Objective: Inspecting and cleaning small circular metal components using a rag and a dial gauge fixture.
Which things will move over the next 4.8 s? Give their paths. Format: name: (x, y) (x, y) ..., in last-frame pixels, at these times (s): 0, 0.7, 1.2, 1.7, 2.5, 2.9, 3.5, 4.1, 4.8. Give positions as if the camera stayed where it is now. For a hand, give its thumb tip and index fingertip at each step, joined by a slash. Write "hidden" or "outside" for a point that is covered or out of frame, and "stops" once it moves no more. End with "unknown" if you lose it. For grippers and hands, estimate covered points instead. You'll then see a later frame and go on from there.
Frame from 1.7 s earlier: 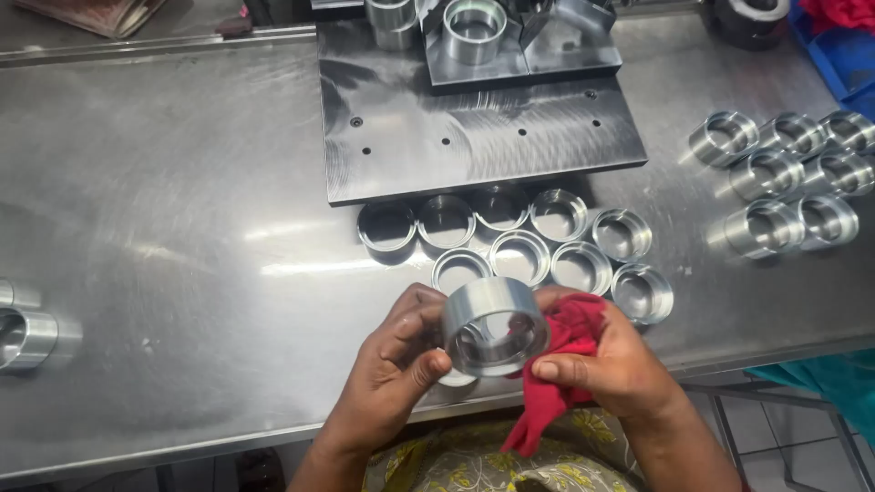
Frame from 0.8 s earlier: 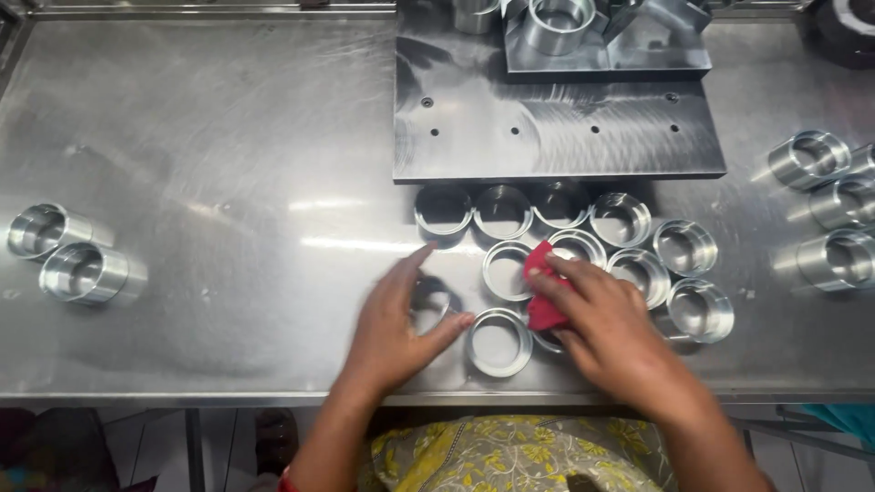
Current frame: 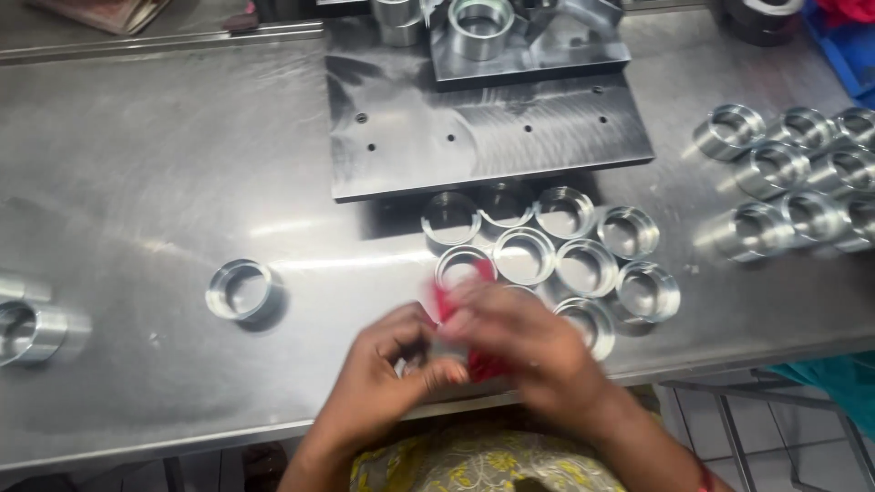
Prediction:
red rag: (468, 312) (529, 354) (528, 355) (521, 299) (496, 314) (526, 353) (513, 354) (525, 290) (514, 310)
metal ring: (448, 347) (497, 328) (455, 304) (327, 262) stops
metal ring: (463, 271) (463, 271) (463, 271) (463, 271) (492, 349) (493, 325) (450, 314) (316, 330) (316, 330)
metal ring: (464, 357) (464, 357) (464, 357) (464, 357) (464, 357) (464, 357) (464, 357) (455, 348) (527, 354)
left hand: (462, 364)/(453, 351) (501, 385)/(490, 368) (416, 316)/(450, 250) (393, 300)/(428, 259) (504, 409)/(472, 387) (495, 383)/(487, 361) (411, 308)/(433, 245) (465, 402)/(451, 360) (534, 413)/(520, 382)
right hand: (505, 345)/(453, 323) (509, 336)/(484, 309) (483, 362)/(491, 326) (538, 332)/(512, 262) (500, 346)/(465, 301) (517, 342)/(483, 300) (488, 365)/(485, 326) (549, 319)/(515, 263) (517, 346)/(494, 300)

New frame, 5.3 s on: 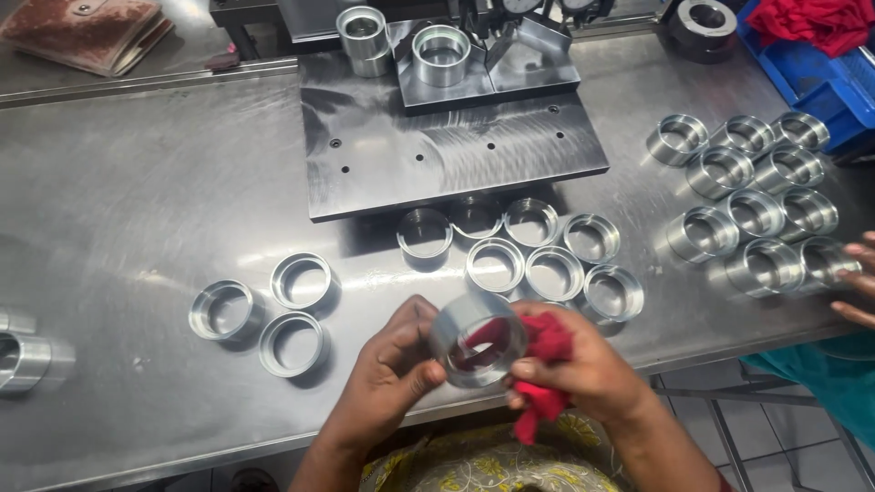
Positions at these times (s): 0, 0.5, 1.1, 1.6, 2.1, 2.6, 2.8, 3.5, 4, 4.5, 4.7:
red rag: (543, 366) (486, 378) (515, 325) (497, 320) (517, 362) (538, 347) (535, 332) (518, 311) (488, 295) (510, 357) (551, 347)
metal ring: (479, 339) (419, 337) (344, 327) stops
metal ring: (424, 234) (424, 234) (414, 257) (491, 355) (496, 340) (461, 306) (434, 286) (351, 264) stops
metal ring: (474, 217) (474, 217) (474, 217) (474, 217) (474, 217) (474, 217) (474, 217) (448, 239) (480, 329) (480, 326) (487, 312)
left hand: (449, 377)/(463, 365) (383, 328)/(416, 279) (407, 305)/(422, 264) (490, 402)/(482, 386) (497, 392)/(487, 371) (434, 321)/(460, 266) (436, 279)/(438, 242) (434, 277)/(445, 263) (476, 375)/(471, 361) (482, 375)/(472, 357) (454, 349)/(467, 326)
right hand: (515, 372)/(490, 340) (459, 385)/(457, 355) (536, 347)/(503, 299) (497, 345)/(460, 312) (499, 345)/(476, 306) (497, 355)/(503, 322) (495, 343)/(499, 313) (543, 336)/(516, 287) (486, 322)/(457, 283) (491, 331)/(463, 301) (517, 349)/(498, 312)

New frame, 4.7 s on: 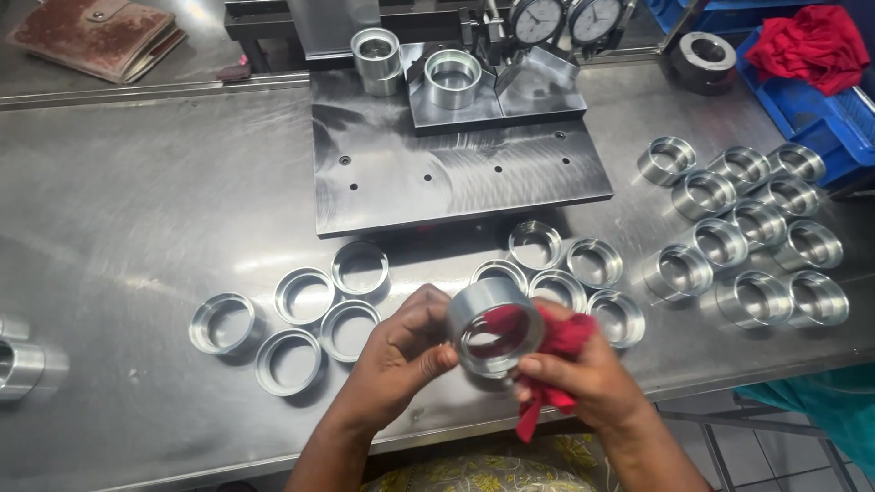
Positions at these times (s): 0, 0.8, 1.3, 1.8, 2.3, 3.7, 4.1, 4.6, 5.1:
red rag: (554, 362) (515, 294) (544, 315) (534, 385) (526, 409) (546, 308) (525, 348) (519, 354) (578, 386)
metal ring: (494, 325) (426, 308) (401, 316) stops
metal ring: (486, 353) (486, 353) (493, 352) (509, 371) (496, 360) (381, 386) stops
metal ring: (499, 282) (499, 282) (499, 282) (499, 282) (499, 282) (494, 294) (514, 370) (515, 383) (521, 343)
left hand: (461, 361)/(472, 339) (472, 328)/(453, 263) (481, 397)/(475, 378) (512, 431)/(493, 407) (500, 411)/(485, 395) (470, 332)/(493, 302) (526, 381)/(510, 374) (532, 418)/(525, 393) (480, 359)/(499, 323)
right hand: (520, 363)/(500, 326) (542, 342)/(518, 298) (580, 342)/(553, 303) (507, 363)/(477, 324) (507, 374)/(487, 356) (567, 349)/(533, 321) (562, 372)/(523, 330) (506, 394)/(486, 367) (563, 391)/(561, 334)

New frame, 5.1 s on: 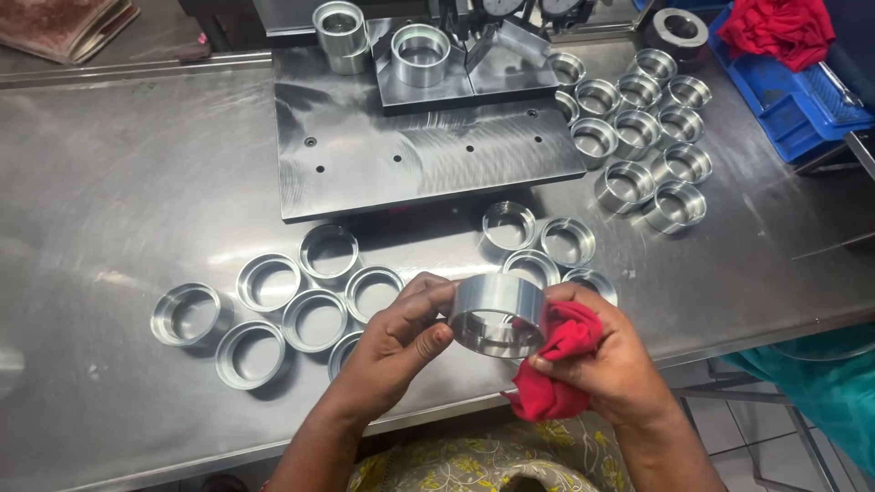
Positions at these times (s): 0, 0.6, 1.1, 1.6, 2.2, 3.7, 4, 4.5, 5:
red rag: (555, 358) (589, 300) (576, 329) (534, 328) (526, 396) (469, 291) (559, 272) (512, 359) (524, 371)
metal ring: (496, 316) (464, 343) (406, 341) stops
metal ring: (529, 333) (529, 333) (529, 338) (534, 365) (517, 350) (417, 253) stops
metal ring: (529, 272) (529, 272) (529, 272) (529, 272) (529, 272) (529, 272) (500, 278) (489, 356) (511, 370)
left hand: (453, 332)/(475, 295) (511, 374)/(493, 299) (509, 379)/(508, 368) (531, 407)/(522, 391) (523, 399)/(519, 381) (454, 329)/(440, 273) (478, 320)/(496, 288) (503, 377)/(491, 360) (519, 409)/(497, 390)
right hand: (540, 363)/(540, 306) (577, 297)/(585, 259) (595, 337)/(562, 307) (513, 354)/(493, 312) (521, 356)/(498, 321) (468, 307)/(455, 272) (553, 286)/(555, 241) (498, 369)/(467, 340) (488, 379)/(472, 353)

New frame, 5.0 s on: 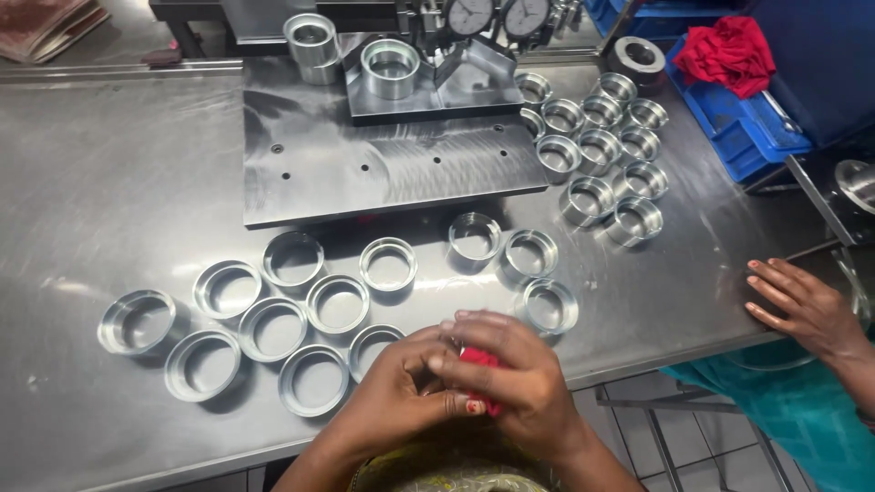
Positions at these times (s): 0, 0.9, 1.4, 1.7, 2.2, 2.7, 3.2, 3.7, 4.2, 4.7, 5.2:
red rag: (481, 374) (528, 374) (569, 344) (542, 352) (524, 324) (516, 322) (568, 372) (600, 335) (584, 335) (545, 336) (528, 348)
metal ring: (468, 372) (478, 324) (440, 335) (429, 323) stops
metal ring: (474, 236) (474, 236) (474, 236) (467, 240) (499, 350) (499, 350) (515, 321) (501, 292) (443, 267) stops
metal ring: (547, 306) (547, 306) (547, 306) (547, 306) (547, 306) (547, 306) (547, 306) (547, 306) (543, 315) (531, 356) (512, 352)
left hand: (476, 410)/(457, 395) (439, 333)/(462, 290) (472, 357)/(468, 315) (451, 264)/(455, 255) (501, 385)/(461, 370) (505, 396)/(488, 381) (484, 321)/(502, 280) (552, 317)/(530, 249) (520, 340)/(524, 330) (536, 396)/(508, 382) (517, 391)/(508, 377)
right hand: (448, 384)/(431, 357) (521, 382)/(515, 342) (559, 366)/(583, 298) (533, 368)/(528, 317) (493, 338)/(491, 287) (498, 332)/(481, 290) (545, 382)/(546, 333) (592, 346)/(619, 293) (608, 340)/(593, 306) (512, 355)/(504, 306) (507, 357)/(489, 321)

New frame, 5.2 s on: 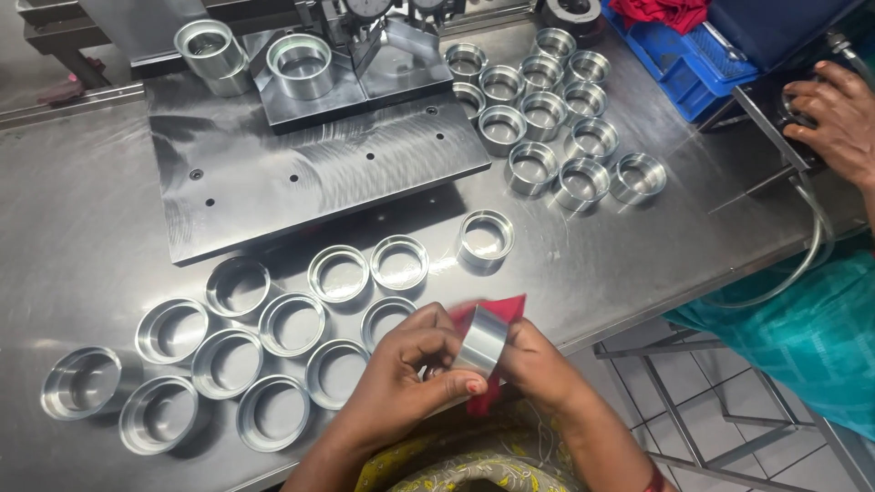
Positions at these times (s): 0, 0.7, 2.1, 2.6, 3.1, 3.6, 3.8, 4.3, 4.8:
red rag: (498, 335) (519, 336) (520, 307) (515, 368) (567, 372) (570, 323) (566, 314) (549, 307) (539, 303)
metal ring: (480, 343) (458, 291) hidden hidden (456, 351) stops
metal ring: (485, 236) (485, 236) (521, 339) (498, 350) (500, 323) (470, 315) (508, 313) (465, 271) (463, 274)
left hand: (482, 388)/(475, 372) (449, 296)/(449, 240) (529, 393)/(501, 366) (502, 408)/(483, 387) (448, 344)/(472, 290) (411, 281)/(485, 247) (481, 303)/(504, 268) (484, 305)/(461, 293) (86, 399)/(80, 369)
right hand: (476, 348)/(455, 313) (505, 353)/(500, 305) (498, 341)/(490, 289) (499, 352)/(476, 321) (554, 384)/(532, 333) (564, 324)/(548, 286) (558, 315)/(542, 274) (551, 308)/(535, 277) (541, 305)/(521, 280)

